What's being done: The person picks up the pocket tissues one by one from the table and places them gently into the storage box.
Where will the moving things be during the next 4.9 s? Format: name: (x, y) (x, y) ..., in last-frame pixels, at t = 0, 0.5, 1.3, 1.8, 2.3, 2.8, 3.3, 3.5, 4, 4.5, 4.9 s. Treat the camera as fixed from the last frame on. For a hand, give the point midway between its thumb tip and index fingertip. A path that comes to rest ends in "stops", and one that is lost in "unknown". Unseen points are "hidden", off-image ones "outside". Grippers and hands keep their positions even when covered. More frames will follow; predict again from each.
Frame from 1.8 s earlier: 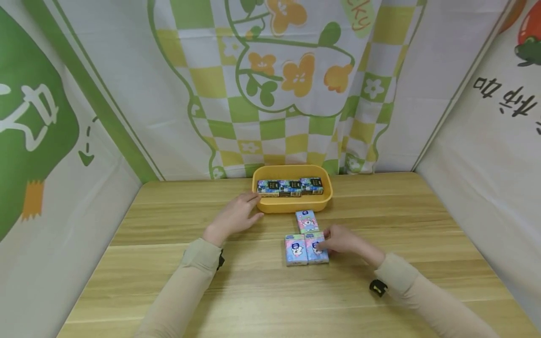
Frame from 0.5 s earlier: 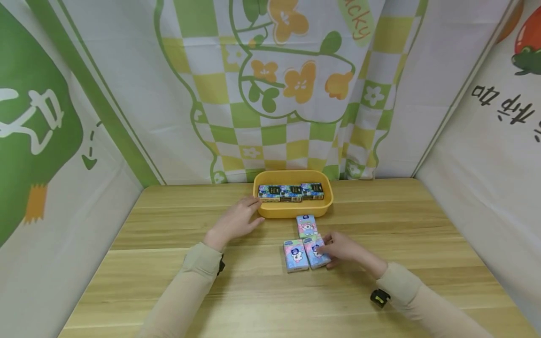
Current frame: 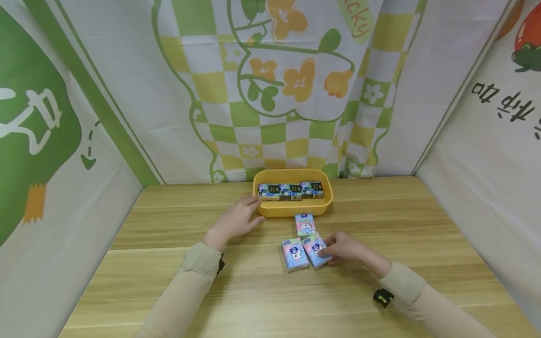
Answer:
blue and pink pocket tissue pack: (317, 251) (318, 249) (317, 232) (315, 219) (309, 207) (304, 199) (298, 195) (296, 194) (292, 195) stops
right hand: (312, 250) (314, 247) (313, 230) (311, 214) (305, 203) (300, 194) (294, 189) (291, 189) (287, 190) stops

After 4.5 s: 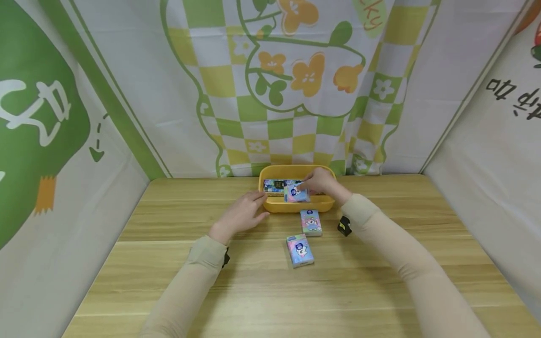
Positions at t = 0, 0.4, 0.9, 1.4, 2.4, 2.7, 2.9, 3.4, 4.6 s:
blue and pink pocket tissue pack: (297, 192) (297, 193) (295, 196) (292, 196) (285, 198) (282, 197) stops
right hand: (292, 187) (295, 189) (292, 188) (288, 191) (283, 193) stops

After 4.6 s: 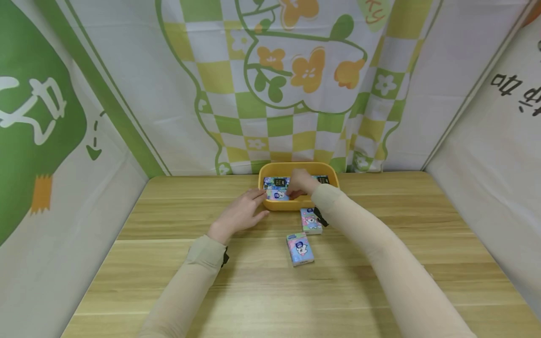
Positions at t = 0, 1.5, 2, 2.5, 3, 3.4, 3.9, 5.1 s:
right hand: (280, 192) (280, 198) (281, 198) (282, 197) (283, 194) (284, 189) (289, 192) (300, 206)

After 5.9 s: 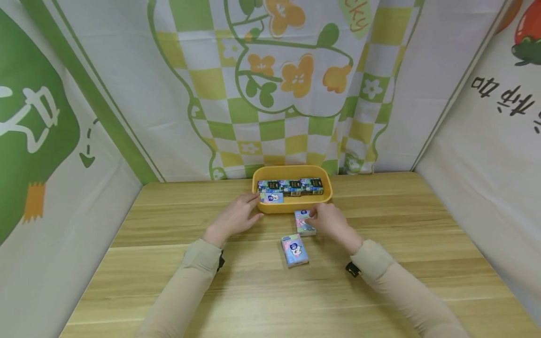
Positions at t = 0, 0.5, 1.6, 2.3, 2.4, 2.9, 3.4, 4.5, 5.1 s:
blue and pink pocket tissue pack: (305, 223) (305, 222) (305, 222) (304, 223) (304, 223) (304, 222) (307, 224) (312, 213) (311, 200)
right hand: (299, 219) (303, 221) (301, 225) (301, 225) (301, 225) (301, 225) (304, 221) (310, 207) (309, 195)

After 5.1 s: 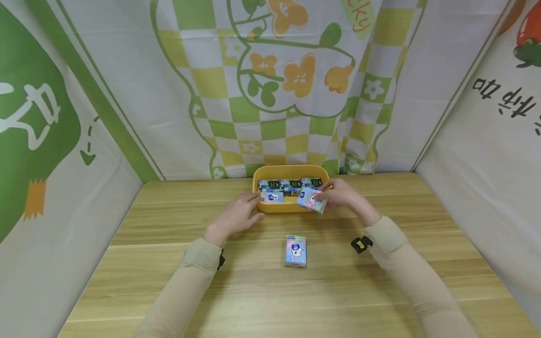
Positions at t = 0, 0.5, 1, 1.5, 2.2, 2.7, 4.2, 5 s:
blue and pink pocket tissue pack: (312, 200) (311, 191) (309, 189) (307, 190) (303, 192) (301, 193) (294, 196) (294, 196)
right hand: (310, 195) (308, 186) (306, 185) (303, 185) (299, 187) (296, 187) (293, 194) (294, 195)

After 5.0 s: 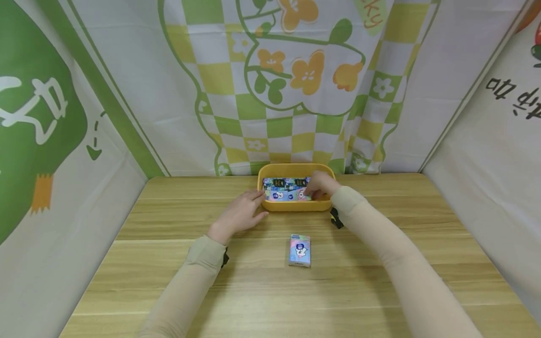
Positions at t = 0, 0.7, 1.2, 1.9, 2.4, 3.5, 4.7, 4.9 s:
right hand: (299, 194) (299, 195) (301, 195) (300, 193) (301, 193) (301, 192) (300, 210) (299, 216)

